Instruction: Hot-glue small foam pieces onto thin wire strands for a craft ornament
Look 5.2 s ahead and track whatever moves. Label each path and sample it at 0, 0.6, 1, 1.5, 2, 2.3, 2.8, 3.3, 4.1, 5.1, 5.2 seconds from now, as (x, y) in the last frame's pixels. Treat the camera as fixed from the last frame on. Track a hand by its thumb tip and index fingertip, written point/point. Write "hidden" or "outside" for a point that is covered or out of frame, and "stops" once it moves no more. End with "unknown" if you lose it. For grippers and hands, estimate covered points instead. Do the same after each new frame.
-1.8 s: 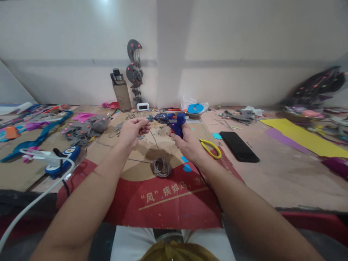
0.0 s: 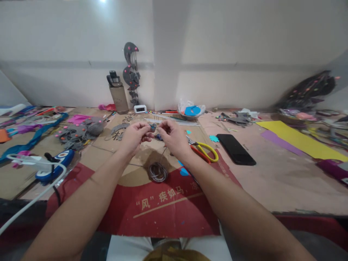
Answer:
small gray foam piece: (153, 128) (155, 130) (156, 132) (158, 129) (148, 151) (148, 151) (148, 151) (148, 149) (148, 147) (151, 137) (151, 136)
left hand: (152, 126)/(150, 127) (155, 130)/(153, 129) (156, 133)/(156, 132) (157, 129)/(159, 129) (154, 127)/(153, 133) (157, 129)/(156, 132) (156, 129)/(156, 133) (149, 152)/(150, 145) (144, 152)/(147, 147) (154, 141)/(154, 137) (154, 141)/(154, 137)
right hand: (160, 128)/(159, 129) (160, 128)/(159, 130) (160, 128)/(159, 129) (158, 129)/(158, 133) (157, 129)/(158, 133) (158, 128)/(159, 131) (157, 128)/(158, 133) (161, 128)/(161, 132) (156, 139)/(156, 141) stops

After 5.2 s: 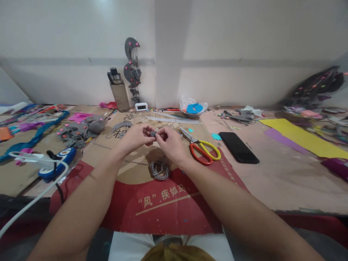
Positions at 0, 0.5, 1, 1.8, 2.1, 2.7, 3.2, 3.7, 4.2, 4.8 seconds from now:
small gray foam piece: (153, 133) (156, 132) (156, 132) (159, 129) (160, 129) (158, 130) (160, 130) (160, 130) (159, 128) (159, 131)
left hand: (156, 139)/(156, 135) (157, 135)/(156, 133) (153, 135)/(154, 132) (160, 130)/(159, 128) (160, 131)/(160, 129) (158, 127)/(156, 132) (159, 129)/(157, 132) (159, 128)/(157, 130) (154, 128)/(156, 127) (150, 131)/(152, 130)
right hand: (157, 135)/(157, 137) (159, 135)/(158, 136) (157, 136)/(158, 135) (160, 128)/(161, 129) (161, 129)/(162, 127) (160, 128)/(160, 129) (160, 128)/(161, 129) (161, 128)/(161, 128) (160, 127)/(163, 128) (161, 131)/(162, 133)

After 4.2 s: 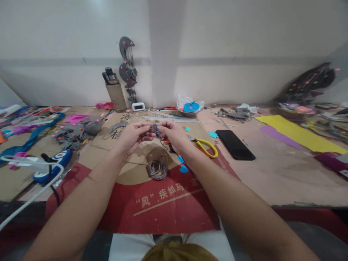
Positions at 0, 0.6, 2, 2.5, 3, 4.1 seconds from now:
blue hot glue gun: (171, 147) (171, 147) (168, 134) (165, 123) (164, 123) (161, 127)
small gray foam piece: (155, 128) (155, 131) (145, 122) (142, 122) (140, 120) (141, 122)
left hand: (151, 128)/(152, 127) (146, 131)/(149, 130) (148, 125)/(146, 128) (145, 123)/(142, 129) (143, 122)/(141, 127) (143, 125)/(141, 129)
right hand: (157, 126)/(159, 128) (157, 130)/(159, 133) (168, 140)/(171, 139) (163, 134)/(160, 129) (162, 135)/(160, 132) (161, 137)/(159, 132)

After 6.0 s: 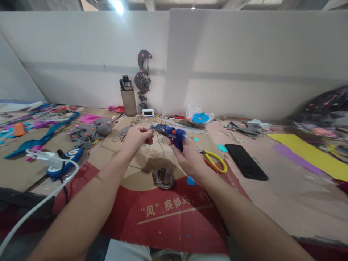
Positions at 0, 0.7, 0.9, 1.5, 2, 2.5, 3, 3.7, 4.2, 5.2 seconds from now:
blue hot glue gun: (174, 135) (175, 135) (174, 135) (175, 134) (189, 128) (187, 129) (185, 129) (181, 131) (176, 134) (174, 136)
small gray foam piece: (152, 128) (152, 127) (152, 127) (153, 127) (159, 130) (171, 137) (168, 137) (151, 122) stops
left hand: (156, 131)/(152, 135) (156, 130)/(152, 134) (156, 130)/(152, 134) (156, 130)/(152, 133) (161, 132)/(159, 137) (172, 140)/(169, 143) (168, 137)/(165, 138) (151, 123)/(149, 125) stops
right hand: (172, 144)/(170, 138) (172, 143)/(170, 139) (172, 144)/(170, 139) (172, 143)/(170, 139) (179, 135)/(181, 132) (174, 137)/(179, 135) (174, 137)/(177, 136) (172, 139)/(173, 139) (169, 144)/(168, 140) (169, 144)/(168, 137)

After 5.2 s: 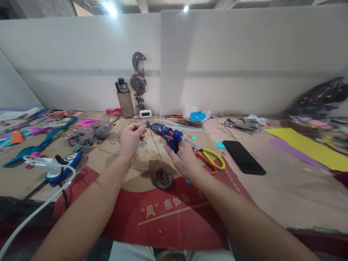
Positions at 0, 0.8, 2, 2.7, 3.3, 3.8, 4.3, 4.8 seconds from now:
blue hot glue gun: (170, 136) (171, 136) (177, 131) (167, 129) (161, 142) stops
small gray foam piece: (148, 125) (148, 124) (144, 122) (149, 122) (151, 125) (157, 129) stops
left hand: (147, 125)/(145, 128) (148, 125)/(146, 128) (143, 124)/(140, 127) (148, 124)/(146, 125) (150, 126)/(148, 129) (157, 130)/(153, 132) (157, 131)/(155, 133) (157, 133)/(154, 134)
right hand: (165, 144)/(164, 137) (166, 144)/(164, 137) (171, 139)/(173, 137) (166, 134)/(170, 137) (160, 132)/(163, 129) (160, 132)/(160, 134) stops

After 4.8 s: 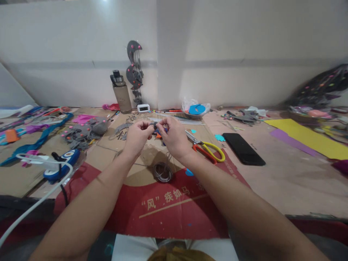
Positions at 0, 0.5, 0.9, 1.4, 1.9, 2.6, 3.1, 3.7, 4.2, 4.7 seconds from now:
left hand: (155, 127)/(153, 128) (155, 127)/(153, 128) (157, 126)/(156, 128) (157, 130)/(159, 128) (158, 134)/(157, 136) (152, 126)/(152, 128) (155, 128)/(155, 127) (152, 125)/(152, 126) (154, 126)/(153, 127) (159, 127)/(159, 127)

